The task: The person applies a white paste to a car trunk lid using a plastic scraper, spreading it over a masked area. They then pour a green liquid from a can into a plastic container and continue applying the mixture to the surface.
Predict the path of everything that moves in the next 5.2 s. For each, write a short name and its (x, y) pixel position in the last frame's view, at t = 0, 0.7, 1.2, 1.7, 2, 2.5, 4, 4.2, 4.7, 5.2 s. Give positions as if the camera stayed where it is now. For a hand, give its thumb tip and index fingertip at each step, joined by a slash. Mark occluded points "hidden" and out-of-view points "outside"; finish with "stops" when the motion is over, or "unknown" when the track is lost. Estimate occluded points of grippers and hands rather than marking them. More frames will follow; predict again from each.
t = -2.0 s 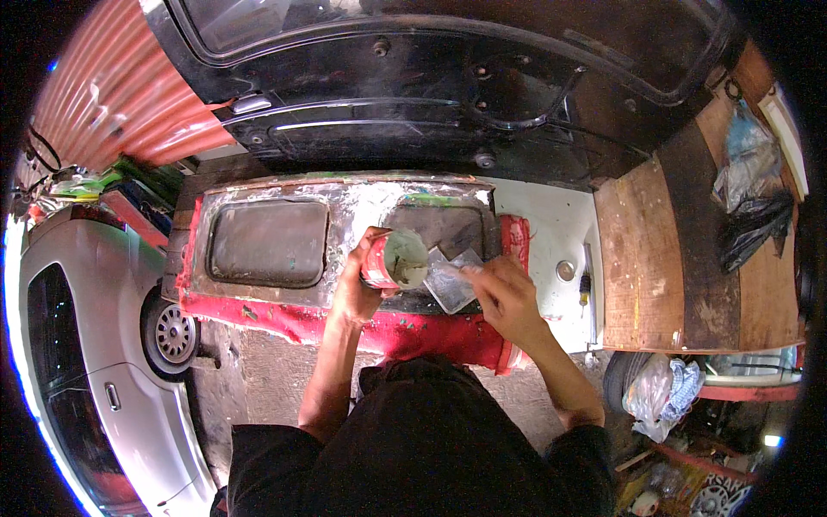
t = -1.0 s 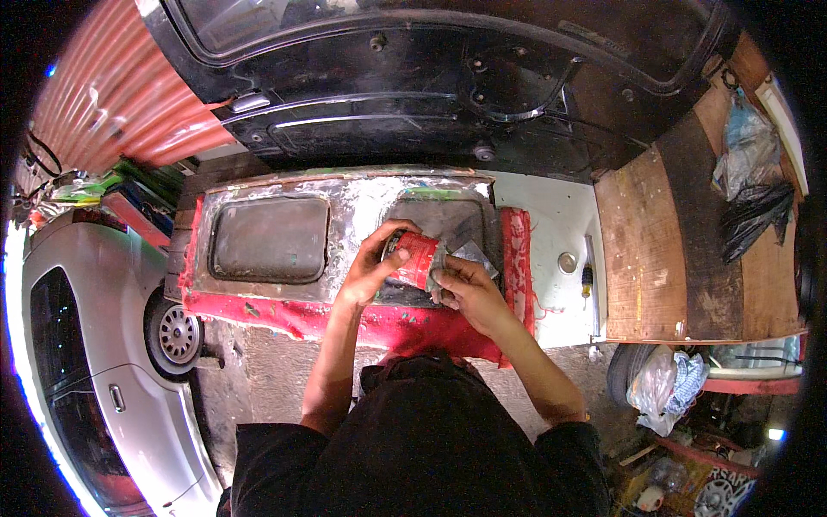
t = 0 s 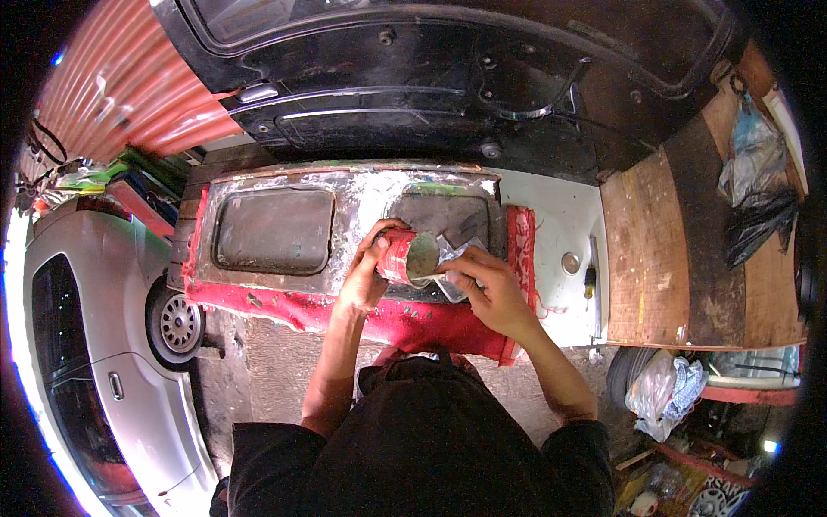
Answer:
red putty can: (407, 256) (408, 254) (395, 249) (398, 245) (396, 244) (409, 252) (404, 257) (375, 246) (384, 256) (487, 272)
small square plastic scraper: (430, 275) (430, 262) (442, 243) (424, 270) (449, 263) (432, 258) (430, 272) (426, 251) (465, 247) (546, 262)
left hand: (381, 238)/(401, 226) (398, 245)/(408, 226) (373, 240)/(390, 220) (364, 227)/(392, 217) (358, 228)/(389, 218) (386, 239)/(403, 221) (404, 277)/(397, 238) (386, 278)/(360, 229) (395, 286)/(366, 241) (495, 295)/(476, 252)
right hand: (454, 277)/(444, 268) (426, 273)/(421, 265) (449, 255)/(442, 252) (446, 285)/(427, 269) (469, 272)/(453, 257) (443, 264)/(439, 249) (435, 273)/(429, 279) (445, 261)/(437, 263) (467, 260)/(467, 254) (555, 271)/(544, 267)

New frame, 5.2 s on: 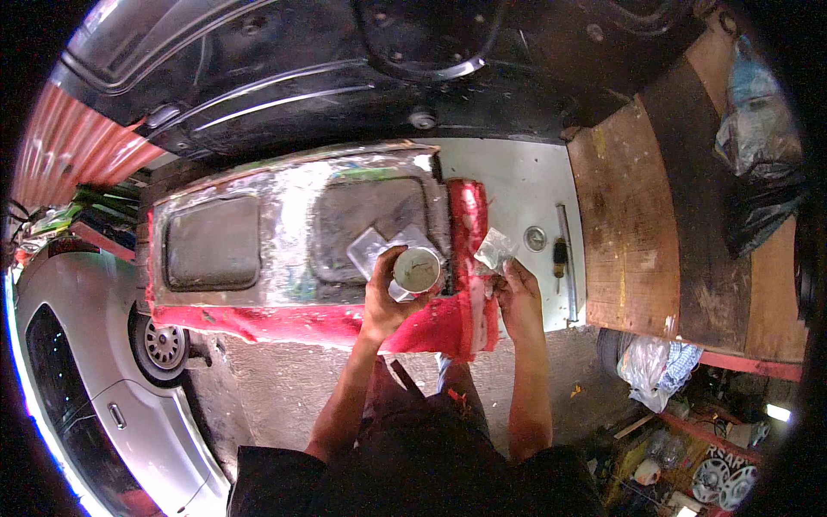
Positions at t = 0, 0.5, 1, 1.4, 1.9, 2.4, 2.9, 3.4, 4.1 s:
red putty can: (416, 273) (499, 268) (508, 261) stops
small square plastic scraper: (495, 249) (531, 252) (519, 242) (451, 246) (430, 250) (397, 256) (337, 311) (372, 271) (389, 268)
clear notched plastic mixing tray: (384, 252) (384, 252) (384, 252) (395, 266) (393, 265) (358, 265) (319, 263) (321, 266) (348, 260)
left hand: (433, 295)/(404, 248) (505, 283)/(489, 254) (496, 284)/(483, 248) (388, 287)/(362, 281) (382, 284)/(366, 281) (354, 301)/(336, 266) (312, 305)/(303, 258) (307, 296)/(300, 249) (329, 286)/(335, 240)
right hand: (506, 260)/(494, 255) (535, 266)/(531, 262) (520, 257)/(521, 253) (456, 261)/(454, 258) (435, 267)/(434, 262) (408, 276)/(406, 268) (353, 314)/(343, 303) (387, 287)/(390, 273) (403, 278)/(409, 260)

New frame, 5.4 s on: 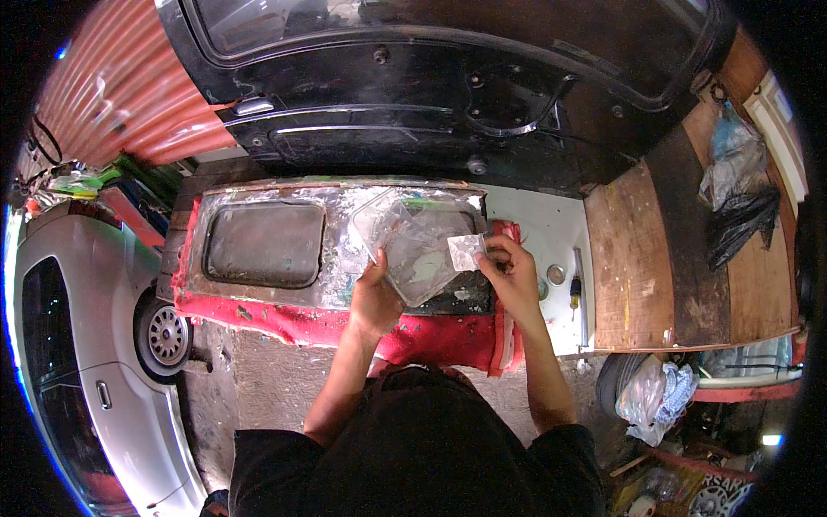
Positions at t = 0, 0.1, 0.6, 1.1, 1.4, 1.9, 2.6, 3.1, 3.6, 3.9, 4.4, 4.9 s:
small square plastic scraper: (467, 252) (464, 251) (424, 274) (442, 277) (476, 250) (468, 244) (436, 275) (460, 243) (456, 243) (463, 236) (427, 257) (424, 261)
clear notched plastic mixing tray: (413, 248) (413, 248) (412, 240) (406, 240) (397, 234) (401, 224) (415, 223) (418, 231) (413, 229) (416, 232) stops
left hand: (379, 245)/(404, 226) (379, 245)/(403, 226) (367, 236)/(401, 222) (359, 234)/(389, 216) (354, 233)/(379, 212) (360, 219)/(383, 197) (385, 218)/(406, 202) (382, 224)/(404, 205) (377, 224)/(400, 203) (384, 227)/(406, 208) (392, 222)/(411, 204) (393, 222)/(409, 198)
right hand: (476, 257)/(480, 249) (475, 254)/(479, 247) (449, 292)/(439, 277) (467, 297)/(459, 283) (494, 261)/(492, 251) (477, 245)/(477, 230) (445, 273)/(442, 256) (463, 255)/(462, 239) (465, 252)/(467, 237) (471, 240)/(476, 228) (440, 259)/(443, 246) (431, 259)/(433, 246)

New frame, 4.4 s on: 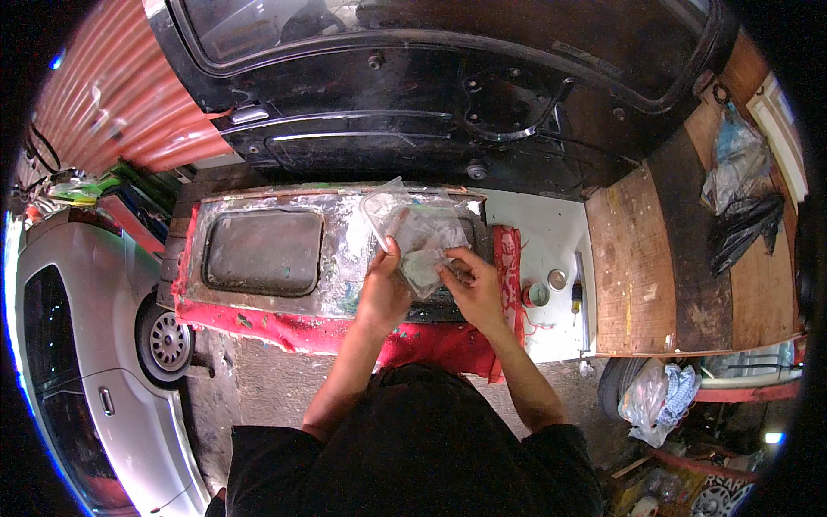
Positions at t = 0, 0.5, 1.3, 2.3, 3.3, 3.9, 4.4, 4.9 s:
small square plastic scraper: (425, 268) (422, 271) (424, 281) (427, 271) (457, 253) (427, 280) (441, 253) (420, 286)
clear notched plastic mixing tray: (416, 239) (418, 242) (415, 246) (422, 240) (434, 259) (435, 257) (441, 267) (432, 261)
left hand: (389, 234)/(408, 214) (390, 233)/(406, 208) (368, 240)/(389, 211) (384, 235)/(401, 205) (389, 247)/(415, 221) (390, 246)/(416, 222) (401, 255)/(426, 234) (392, 247)/(416, 224)
right hand: (438, 269)/(441, 256) (429, 270)/(432, 256) (441, 295)/(437, 285) (439, 274)/(445, 269) (466, 256)/(468, 248) (441, 279)/(448, 265) (452, 256)/(459, 244) (434, 283)/(437, 269)

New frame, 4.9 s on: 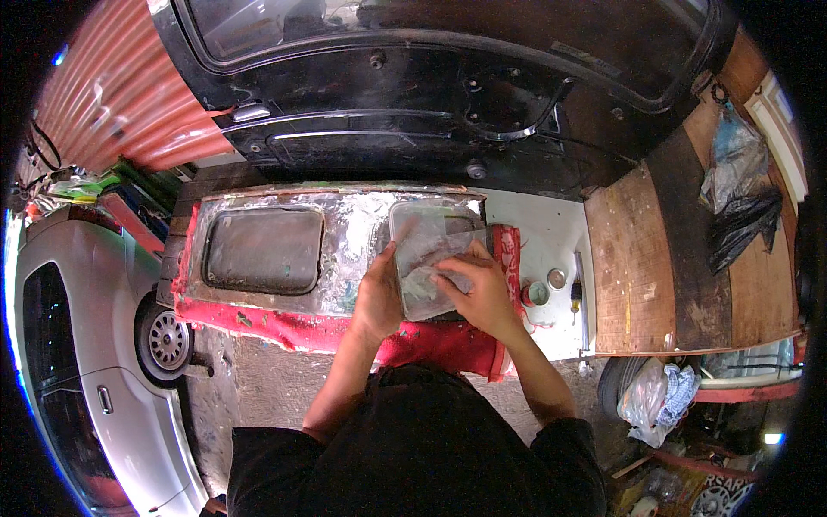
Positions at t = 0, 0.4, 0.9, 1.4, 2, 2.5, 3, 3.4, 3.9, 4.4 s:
small square plastic scraper: (421, 283) (457, 267) (453, 267) (426, 277) (433, 276) (446, 273) (447, 282) (475, 279) (455, 252) (460, 274)
clear notched plastic mixing tray: (433, 257) (427, 249) (432, 244) (429, 239) (430, 240) (432, 246) (422, 245) (418, 244) (414, 236) (407, 236)
left hand: (393, 243)/(417, 221) (375, 234)/(402, 209) (378, 231)/(402, 204) (389, 230)/(402, 202) (407, 237)/(406, 207) (378, 236)/(389, 213) (366, 231)/(381, 209) (356, 232)/(371, 207) (356, 238)/(363, 211) (348, 240)/(355, 211)
right hand: (434, 280)/(437, 266) (467, 268)/(472, 256) (461, 269)/(469, 260) (436, 279)/(443, 273) (443, 269)/(439, 265) (460, 281)/(457, 272) (467, 306)/(457, 294) (492, 289)/(486, 280) (459, 264)/(466, 261) (462, 284)/(473, 284)

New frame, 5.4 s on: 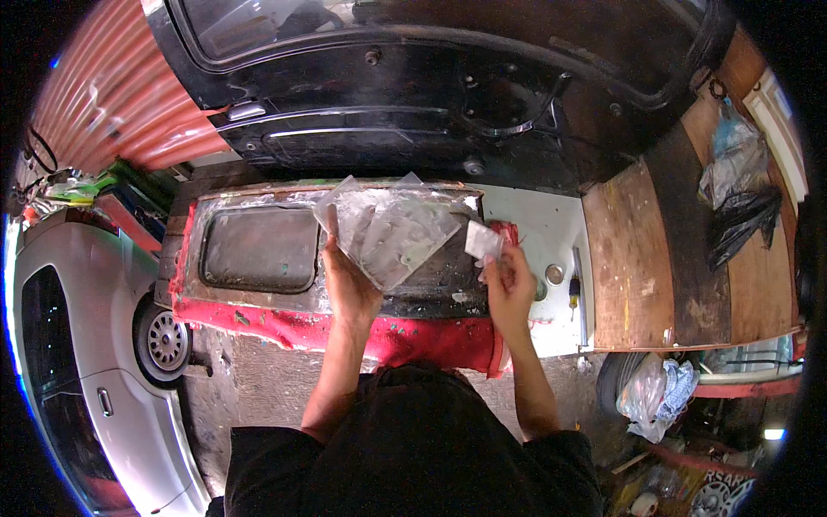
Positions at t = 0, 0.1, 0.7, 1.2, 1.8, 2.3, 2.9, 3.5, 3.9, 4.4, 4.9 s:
small square plastic scraper: (483, 242) (484, 240) (478, 247) (460, 263) (429, 284) (481, 244) (471, 243) (453, 257) (428, 267) (426, 266) (429, 260)
clear notched plastic mixing tray: (390, 233) (395, 233) (402, 230) (409, 230) (411, 232) (410, 236) (413, 236) (419, 235) (423, 230) (421, 225) (425, 223)
left hand: (327, 235)/(335, 206) (331, 233)/(338, 201) (344, 227)/(357, 194) (356, 230)/(370, 195) (362, 233)/(367, 199) (352, 234)/(364, 200) (353, 228)/(367, 196) (362, 223)/(379, 194) (374, 223)/(387, 192) (384, 226)/(384, 194) (401, 231)/(394, 199)
right hand: (485, 267)/(488, 258) (493, 249)/(493, 237) (489, 251)/(487, 238) (470, 265)/(468, 247) (443, 282)/(436, 269) (491, 251)/(492, 236) (485, 249)/(484, 237) (464, 263)/(464, 251) (441, 271)/(442, 256) stops

